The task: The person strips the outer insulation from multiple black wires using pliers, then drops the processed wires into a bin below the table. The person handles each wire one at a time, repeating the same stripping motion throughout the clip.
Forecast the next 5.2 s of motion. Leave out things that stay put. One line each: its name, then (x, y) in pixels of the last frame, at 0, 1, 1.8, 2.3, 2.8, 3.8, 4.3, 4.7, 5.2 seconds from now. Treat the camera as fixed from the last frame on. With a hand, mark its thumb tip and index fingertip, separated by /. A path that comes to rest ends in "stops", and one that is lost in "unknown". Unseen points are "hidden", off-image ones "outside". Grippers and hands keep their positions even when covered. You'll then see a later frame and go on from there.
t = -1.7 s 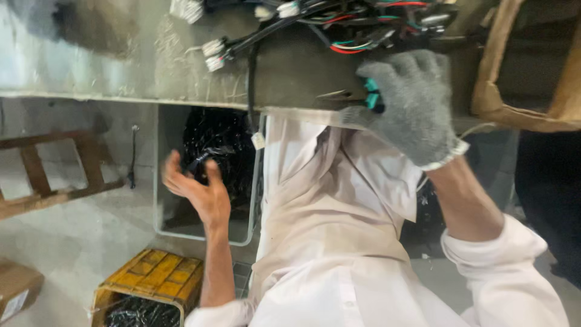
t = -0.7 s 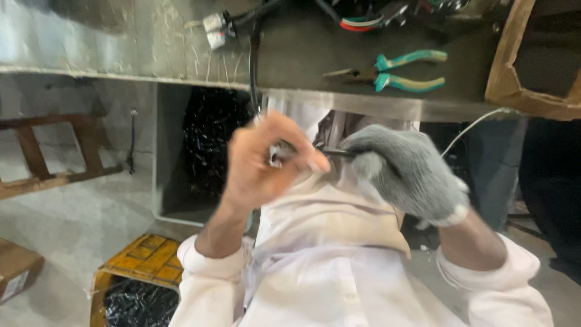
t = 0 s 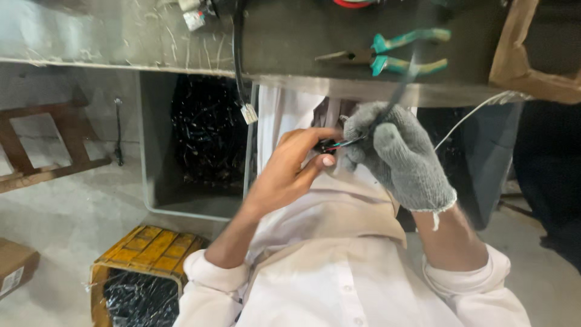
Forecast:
teal-handled needle-nose pliers: (383, 55) (383, 55) (389, 143) (362, 144) (348, 141) (342, 145) (341, 138) (353, 134) (338, 135)
black sleeved wire with switch: (389, 107) (406, 109) (375, 81) (385, 104) (392, 106) (370, 86) (376, 85) (384, 90) (374, 71)
left hand: (332, 162)/(330, 132) (341, 155)/(344, 136) (329, 157)/(316, 122) (334, 165)/(322, 136) (330, 167)/(324, 140) (328, 137)/(312, 112) (317, 125)/(311, 104) (324, 142)/(323, 122) (324, 137)/(308, 124)
right hand: (370, 134)/(365, 128) (344, 149)/(353, 133) (362, 122)/(370, 109) (349, 146)/(360, 139) (347, 145)/(342, 124) (332, 158)/(345, 136) (331, 151)/(345, 132) (341, 135)/(345, 120) (321, 154)/(327, 123)

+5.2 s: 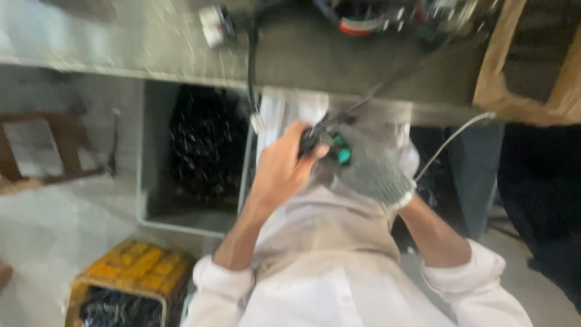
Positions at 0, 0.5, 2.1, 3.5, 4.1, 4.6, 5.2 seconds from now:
teal-handled needle-nose pliers: (339, 149) (366, 64) (366, 60) (377, 64) stops
black sleeved wire with switch: hidden hidden hidden (392, 103) (329, 156) (397, 128) (404, 127)
left hand: (324, 151)/(309, 138) (208, 122)/(150, 110) outside (336, 108)/(366, 79) (312, 150)/(303, 138) (319, 162)/(319, 153) (332, 170)/(335, 156)
right hand: (321, 167)/(328, 138) (337, 78)/(365, 34) (338, 76)/(365, 33) (431, 107)/(439, 82) (346, 171)/(341, 144) (343, 163)/(338, 153) (344, 171)/(349, 156)

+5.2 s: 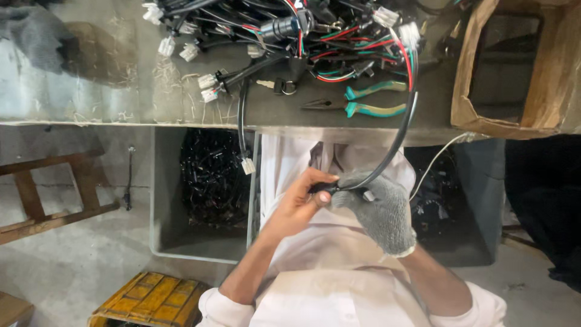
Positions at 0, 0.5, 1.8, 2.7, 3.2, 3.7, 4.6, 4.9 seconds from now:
teal-handled needle-nose pliers: (355, 102) (355, 102) (346, 174) (349, 193) (352, 189) (335, 176) (346, 123) (350, 96)
black sleeved wire with switch: (393, 150) (395, 141) (366, 129) (359, 128) (364, 121) (356, 118) (175, 167) hidden
left hand: (330, 194)/(333, 181) (340, 196)/(350, 178) (321, 182)/(313, 159) (326, 188)/(314, 167) (328, 177)/(321, 158) (321, 170)/(309, 148) (236, 189)/(205, 183) (195, 93)/(182, 69)
right hand: (341, 195)/(344, 181) (351, 186)/(352, 185) (331, 175)/(336, 161) (338, 205)/(346, 185) (339, 196)/(346, 173) (322, 184)/(326, 171) (336, 141)/(343, 106) (330, 118)/(347, 100)

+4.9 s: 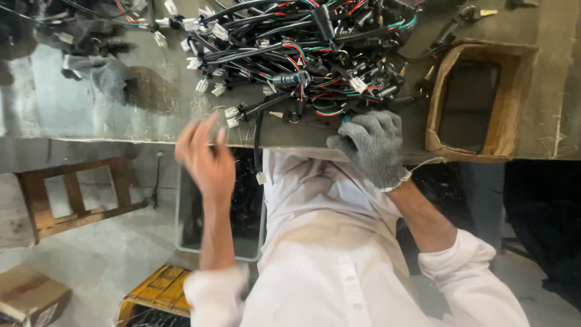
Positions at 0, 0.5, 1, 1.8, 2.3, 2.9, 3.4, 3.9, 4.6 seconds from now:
teal-handled needle-nose pliers: (346, 124) (351, 126) (351, 126) (351, 126) (351, 126) (351, 126) (351, 126) (363, 179) (347, 192)
black sleeved wire with switch: hidden hidden (321, 156) (319, 191) (378, 163) (380, 158) (393, 148) (362, 140) (371, 151)
left hand: (223, 122)/(215, 105) (255, 4)/outside (311, 148)/(314, 141) (274, 178)/(267, 180) (332, 199)/(326, 181) (342, 196)/(342, 179) (349, 197)/(357, 180) (324, 193)/(316, 167) (332, 197)/(324, 180)
right hand: (329, 140)/(342, 128) (342, 159)/(344, 142) (313, 179)/(326, 133) (333, 201)/(325, 186) (348, 181)/(345, 179) (348, 188)/(357, 181) (360, 189)/(361, 190) (350, 177)/(358, 165) (339, 192)/(339, 173)

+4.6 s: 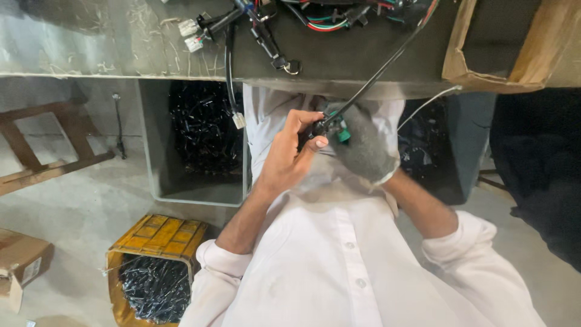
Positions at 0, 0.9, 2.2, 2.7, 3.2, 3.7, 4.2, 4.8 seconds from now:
teal-handled needle-nose pliers: (340, 131) (340, 137) (353, 76) (356, 45) (367, 42) stops
black sleeved wire with switch: (374, 77) (354, 73) (158, 106) hidden hidden hidden hidden hidden
black sleeved wire with switch: hidden hidden hidden hidden outside (331, 120) (296, 101) (400, 72)
left hand: (325, 138)/(315, 117) (323, 130)/(310, 109) (209, 115)/(165, 113) unknown
right hand: (331, 131)/(331, 109) (328, 147)/(341, 130) (330, 90)/(347, 53) (341, 61)/(359, 31) (367, 53)/(394, 7) (352, 125)/(350, 107) (328, 126)/(326, 108) (330, 125)/(334, 100)

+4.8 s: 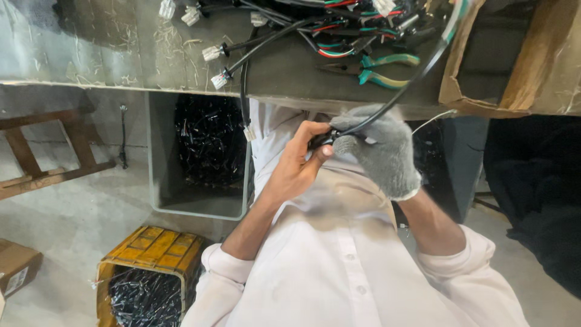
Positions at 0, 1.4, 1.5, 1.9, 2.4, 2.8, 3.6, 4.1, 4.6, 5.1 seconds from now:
teal-handled needle-nose pliers: (369, 70) (374, 134) (385, 131) (344, 149) (348, 138) (345, 151) (343, 140) (336, 139) (359, 78) (368, 69)
black sleeved wire with switch: (399, 95) (384, 92) (394, 94) (380, 98) (373, 94) (371, 91) (386, 94) (369, 80) hidden hidden
left hand: (330, 149)/(327, 130) (328, 153)/(325, 124) (327, 155)/(329, 130) (328, 152)/(322, 130) (324, 149)/(316, 126) (325, 142)/(320, 121) (320, 138)/(323, 125) (320, 137)/(306, 119) (177, 98)/(144, 85) (303, 93)/(305, 81)
right hand: (333, 142)/(338, 119) (352, 130)/(351, 117) (361, 127)/(356, 125) (331, 152)/(335, 143) (337, 145)/(344, 128) (331, 160)/(344, 148) (332, 143)/(334, 124) (322, 150)/(329, 127) (339, 94)/(357, 65) (340, 121)/(371, 93)

